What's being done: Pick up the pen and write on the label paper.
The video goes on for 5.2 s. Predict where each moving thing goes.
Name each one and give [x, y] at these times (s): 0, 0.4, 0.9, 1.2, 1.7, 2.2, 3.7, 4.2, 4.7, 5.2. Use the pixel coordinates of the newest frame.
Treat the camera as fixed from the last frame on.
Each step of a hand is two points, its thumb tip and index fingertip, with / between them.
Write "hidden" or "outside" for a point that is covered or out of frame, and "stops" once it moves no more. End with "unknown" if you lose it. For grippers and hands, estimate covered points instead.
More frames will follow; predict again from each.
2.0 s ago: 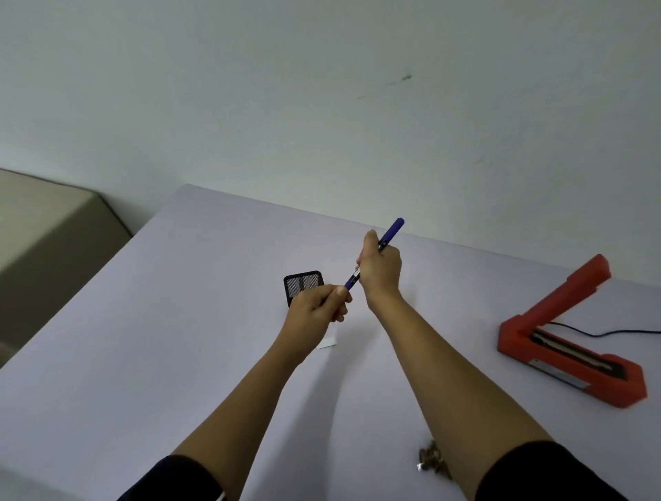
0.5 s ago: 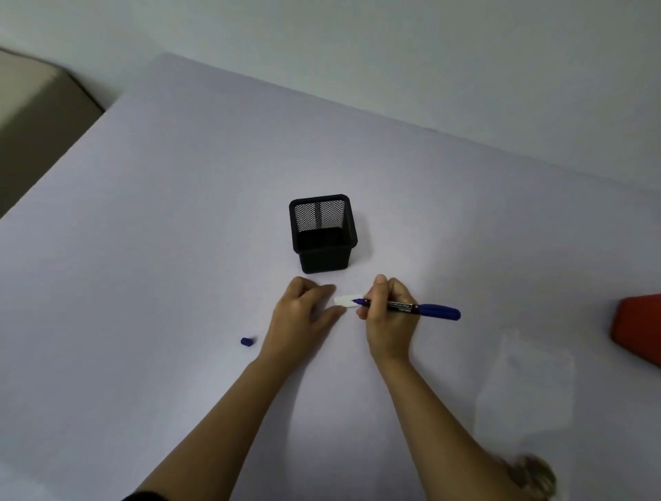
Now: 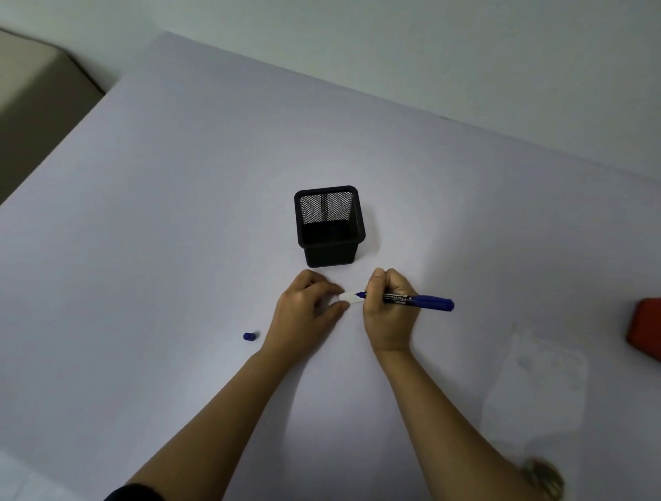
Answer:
blue marker pen: [405, 300] [401, 304] [388, 298] [388, 300] [384, 301] [382, 305] [382, 304] [382, 299] [383, 297] [379, 301]
left hand: [345, 301]/[340, 287] [334, 309]/[337, 289] [332, 300]/[329, 295] stops
right hand: [378, 268]/[372, 293] [377, 271]/[371, 297] [361, 275]/[364, 298] [363, 276]/[366, 301] [360, 278]/[363, 300] [358, 277]/[361, 298] [355, 280]/[361, 301] stops

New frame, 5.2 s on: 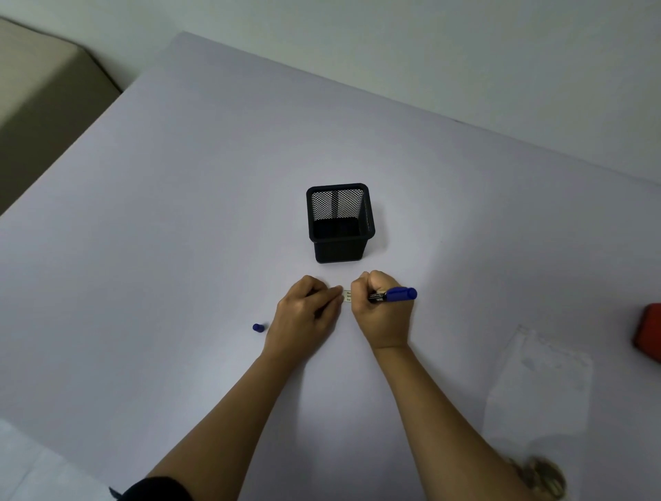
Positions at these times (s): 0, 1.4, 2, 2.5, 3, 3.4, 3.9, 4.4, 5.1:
blue marker pen: [387, 295] [388, 295] [391, 292] [392, 293] [392, 295] [398, 293] [480, 312] [406, 294] [401, 293]
small blue pen cap: [258, 327] [258, 327] [258, 327] [258, 327] [258, 327] [258, 327] [257, 329] [323, 308] [337, 308]
left hand: [338, 296]/[338, 288] [338, 295]/[338, 288] [338, 295]/[338, 288] [338, 295]/[338, 288] [338, 295]/[338, 289] [338, 295]/[338, 289] [269, 327]/[261, 303] [306, 308]/[315, 301] [320, 303]/[332, 301]
right hand: [362, 277]/[369, 296] [365, 274]/[366, 296] [369, 273]/[369, 297] [368, 273]/[368, 297] [367, 274]/[368, 296] [371, 271]/[374, 298] [458, 279]/[446, 291] [395, 297]/[399, 290] [386, 297]/[389, 290]

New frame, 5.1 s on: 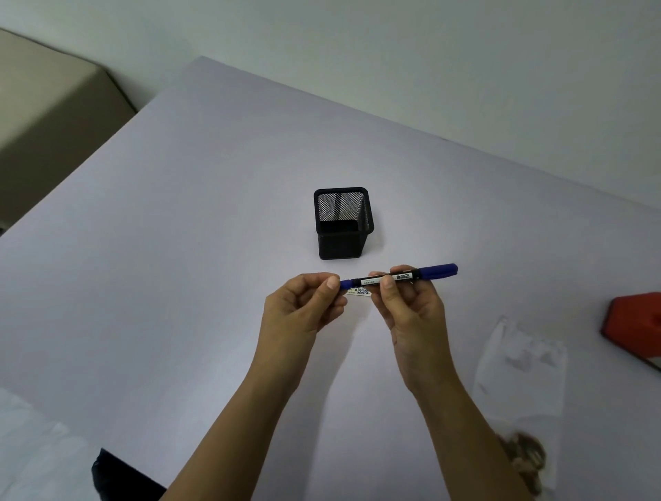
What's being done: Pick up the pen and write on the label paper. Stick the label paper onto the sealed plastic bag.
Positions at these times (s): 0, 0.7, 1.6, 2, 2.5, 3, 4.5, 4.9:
blue marker pen: [399, 277] [407, 209] [346, 217] stops
small blue pen cap: [344, 285] [347, 225] hidden hidden hidden hidden hidden hidden
left hand: [329, 280]/[340, 278] [307, 222]/[320, 215] [298, 233]/[298, 223] [346, 294]/[344, 283] [346, 287]/[349, 282] [345, 297]/[345, 280] [342, 296]/[339, 285] [341, 295]/[335, 281]
right hand: [386, 276]/[389, 270] [437, 195]/[444, 188] [379, 204]/[394, 174] [368, 297]/[370, 279] [368, 292]/[368, 288] stops

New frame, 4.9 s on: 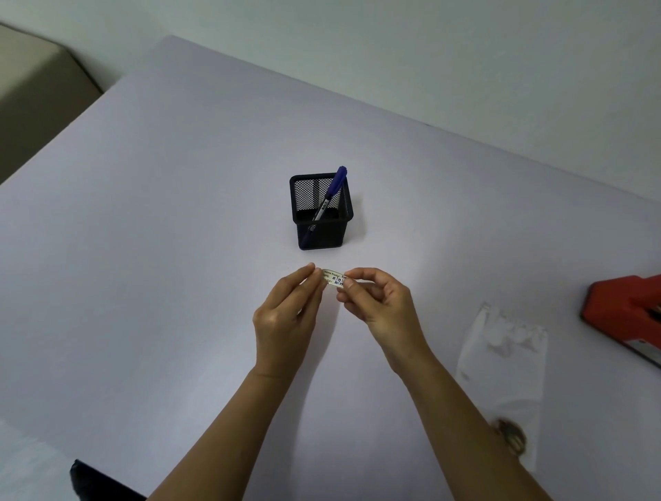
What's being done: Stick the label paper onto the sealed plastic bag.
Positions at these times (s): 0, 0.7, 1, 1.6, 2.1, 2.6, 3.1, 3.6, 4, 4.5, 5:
white label with writing: [334, 278] [337, 282] [339, 296] [344, 307] [339, 312] [288, 290] [337, 281] [540, 367] [536, 362] [523, 360] [521, 363]
left hand: [319, 285]/[313, 271] [325, 285]/[325, 280] [329, 291]/[330, 291] [331, 290]/[329, 285] [334, 296]/[331, 289] [272, 292]/[273, 297] [324, 289]/[325, 292] [511, 357]/[517, 359] [515, 353]/[519, 357] [506, 349]/[508, 352] [509, 348]/[500, 348]
right hand: [346, 280]/[343, 274] [348, 286]/[344, 279] [348, 296]/[344, 291] [342, 294]/[338, 275] [345, 297]/[345, 294] [345, 299]/[348, 296] [406, 311]/[407, 315] [572, 374]/[574, 378] [539, 364]/[546, 362] [533, 360]/[530, 359] [529, 361]/[531, 357]

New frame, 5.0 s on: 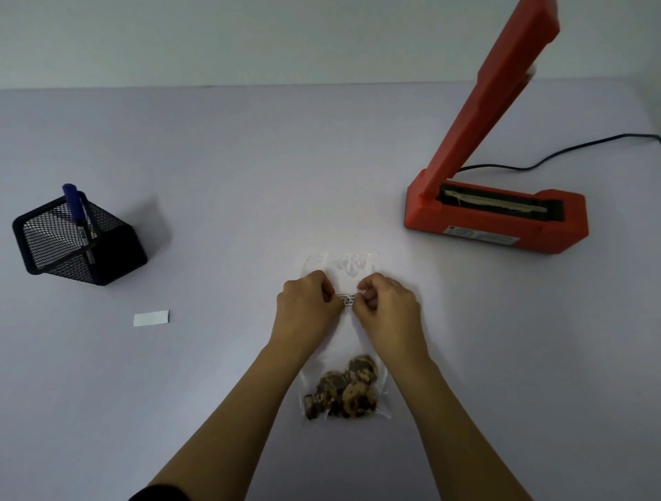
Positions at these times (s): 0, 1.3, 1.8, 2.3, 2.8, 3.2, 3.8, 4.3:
white label with writing: [348, 301] [348, 300] [347, 299] [346, 300] [348, 300] [347, 300] [338, 281] [304, 147]
clear plastic bag of dried mushrooms: [345, 339] [345, 339] [345, 339] [345, 339] [345, 339] [345, 339] [338, 317] [305, 181]
left hand: [336, 291]/[331, 294] [326, 313]/[334, 294] [323, 312]/[331, 293] [325, 315]/[334, 295] [325, 311]/[327, 290] [306, 310]/[305, 277] [302, 271]/[301, 289] [273, 142]/[274, 151]
right hand: [359, 294]/[360, 289] [368, 315]/[356, 291] [367, 315]/[356, 290] [367, 316]/[356, 289] [367, 314]/[359, 285] [374, 303]/[387, 262] [336, 381]/[369, 358] [304, 223]/[335, 204]

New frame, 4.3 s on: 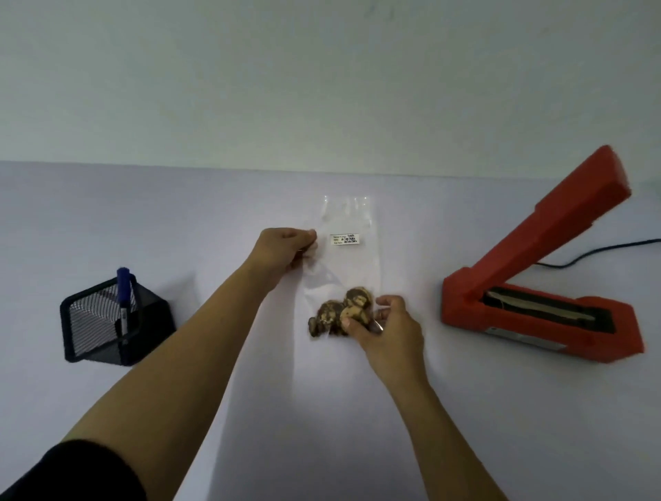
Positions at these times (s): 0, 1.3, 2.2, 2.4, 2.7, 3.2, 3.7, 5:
blue marker pen: [124, 307] hidden [280, 155] [288, 145] [284, 151] [284, 151] [284, 151] hidden
white label with writing: [345, 239] [339, 204] [339, 204] [339, 204] [339, 204] [339, 204] [339, 204] hidden
blank white label backing strip: [175, 413] [175, 413] [175, 413] [175, 413] [175, 413] [180, 415] [182, 412] outside
clear plastic bag of dried mushrooms: [343, 271] [337, 227] [337, 227] [337, 227] [337, 227] [337, 227] [337, 227] hidden
black mesh pen holder: [116, 321] [116, 321] [275, 180] [282, 170] stops
left hand: [315, 233]/[317, 241] [155, 272]/[74, 242] [290, 162]/[249, 148] [298, 150]/[254, 136] [279, 150]/[231, 135] [179, 415]/[169, 390] [169, 417]/[170, 407] outside
right hand: [342, 316]/[373, 296] [238, 330]/[260, 287] [297, 321]/[313, 284] [296, 321]/[313, 284] [296, 321]/[313, 284] [296, 326]/[315, 288] [299, 324]/[316, 288] outside

